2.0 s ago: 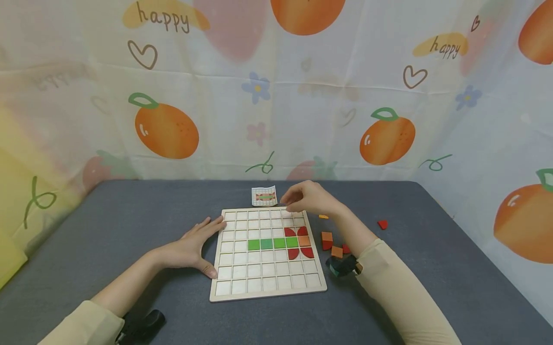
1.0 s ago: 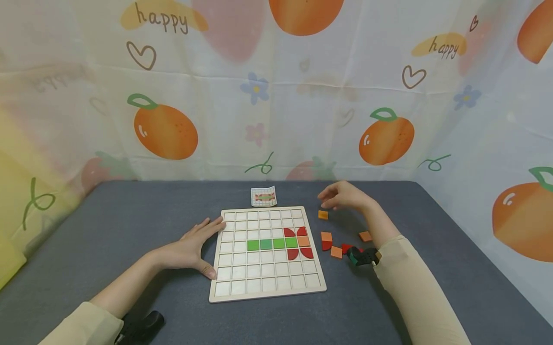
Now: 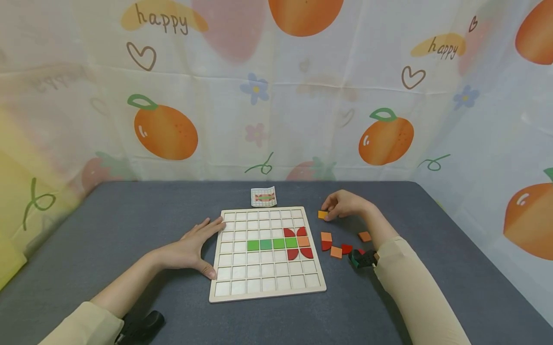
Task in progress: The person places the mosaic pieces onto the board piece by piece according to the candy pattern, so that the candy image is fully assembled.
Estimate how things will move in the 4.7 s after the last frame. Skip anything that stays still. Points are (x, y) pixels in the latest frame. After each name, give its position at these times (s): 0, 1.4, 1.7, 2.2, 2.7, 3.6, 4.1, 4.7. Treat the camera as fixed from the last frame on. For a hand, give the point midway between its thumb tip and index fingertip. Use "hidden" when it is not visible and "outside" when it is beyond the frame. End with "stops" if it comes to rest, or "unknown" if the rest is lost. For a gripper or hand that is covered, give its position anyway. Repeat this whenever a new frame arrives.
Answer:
yellow-orange square tile: (322, 215) (318, 208) (312, 217) (295, 229) (281, 244) (280, 255) stops
right hand: (318, 215) (312, 207) (305, 213) (288, 226) (273, 240) (274, 249) (273, 251) (280, 240)

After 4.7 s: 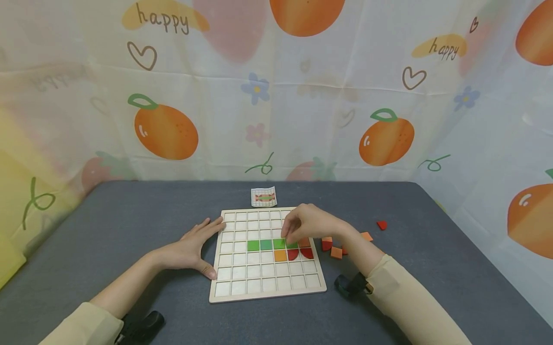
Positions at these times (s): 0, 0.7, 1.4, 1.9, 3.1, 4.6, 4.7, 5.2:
orange square tile: (327, 239) (327, 239) (326, 237) (326, 237) (324, 228) (268, 237) (267, 242) (268, 253)
right hand: (280, 240) (307, 228) (321, 234) (321, 237) (317, 227) (261, 233) (261, 237) (263, 247)

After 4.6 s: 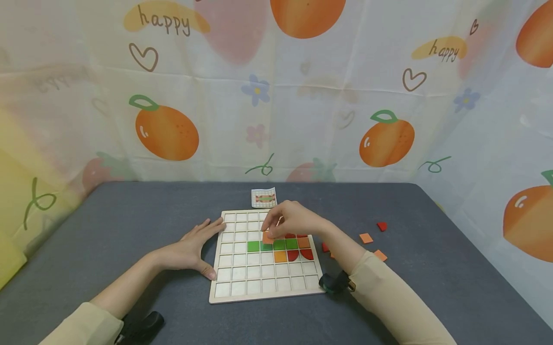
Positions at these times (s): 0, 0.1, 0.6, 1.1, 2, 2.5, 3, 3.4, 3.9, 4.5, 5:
orange square tile: (268, 238) (267, 243) (268, 254) stops
orange square tile: (332, 256) (332, 256) (332, 256) (332, 256) (332, 256) (332, 256) (332, 256) (332, 256) (336, 254) (337, 250) (336, 244)
right hand: (261, 234) (261, 238) (263, 248) (261, 253) (268, 235) (288, 232) (313, 232) (328, 240) (331, 251) (334, 249) (330, 241)

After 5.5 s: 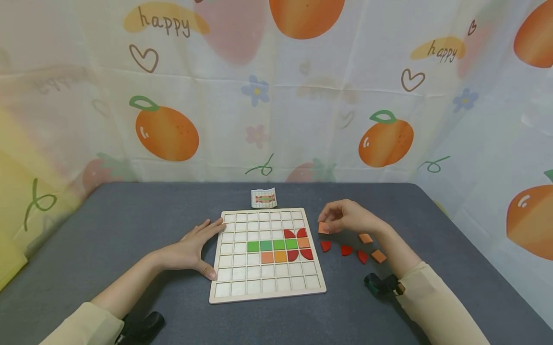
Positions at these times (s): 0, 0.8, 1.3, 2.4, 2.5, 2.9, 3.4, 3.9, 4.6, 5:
orange square tile: (323, 228) (288, 225) (273, 225) (277, 234) stops
right hand: (316, 226) (282, 222) (267, 220) (271, 230) (271, 230) (273, 224) (305, 220) (337, 228) (357, 237) (361, 238)

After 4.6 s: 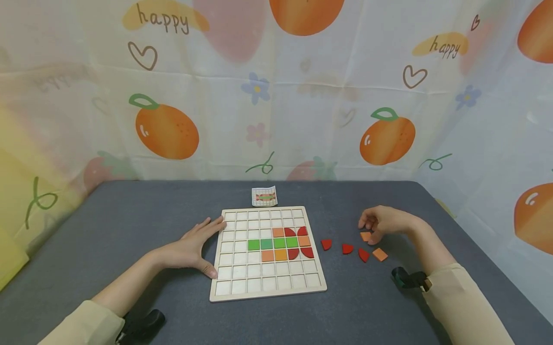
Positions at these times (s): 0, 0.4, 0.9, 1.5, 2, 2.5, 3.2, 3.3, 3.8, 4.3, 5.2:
orange square tile: (366, 236) (365, 234) (363, 232) (337, 223) (313, 220) (295, 221) (271, 221) (268, 221) (265, 230) stops
right hand: (358, 236) (362, 236) (360, 231) (328, 221) (304, 219) (286, 220) (264, 218) (261, 218) (260, 225) (260, 229) (262, 220)

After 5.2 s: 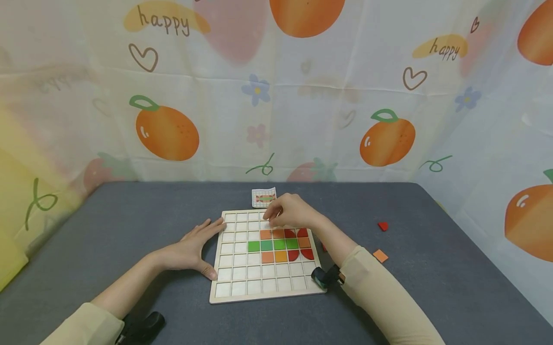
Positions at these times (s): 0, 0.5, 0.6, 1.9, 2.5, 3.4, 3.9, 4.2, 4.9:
red quarter-circle tile: (326, 246) (326, 246) (326, 246) (326, 246) (325, 246) (314, 227) (290, 220) (277, 218) (252, 228)
right hand: (262, 222) (278, 218) (282, 218) (320, 240) (320, 246) (307, 232) (281, 221) (267, 222) (247, 225)

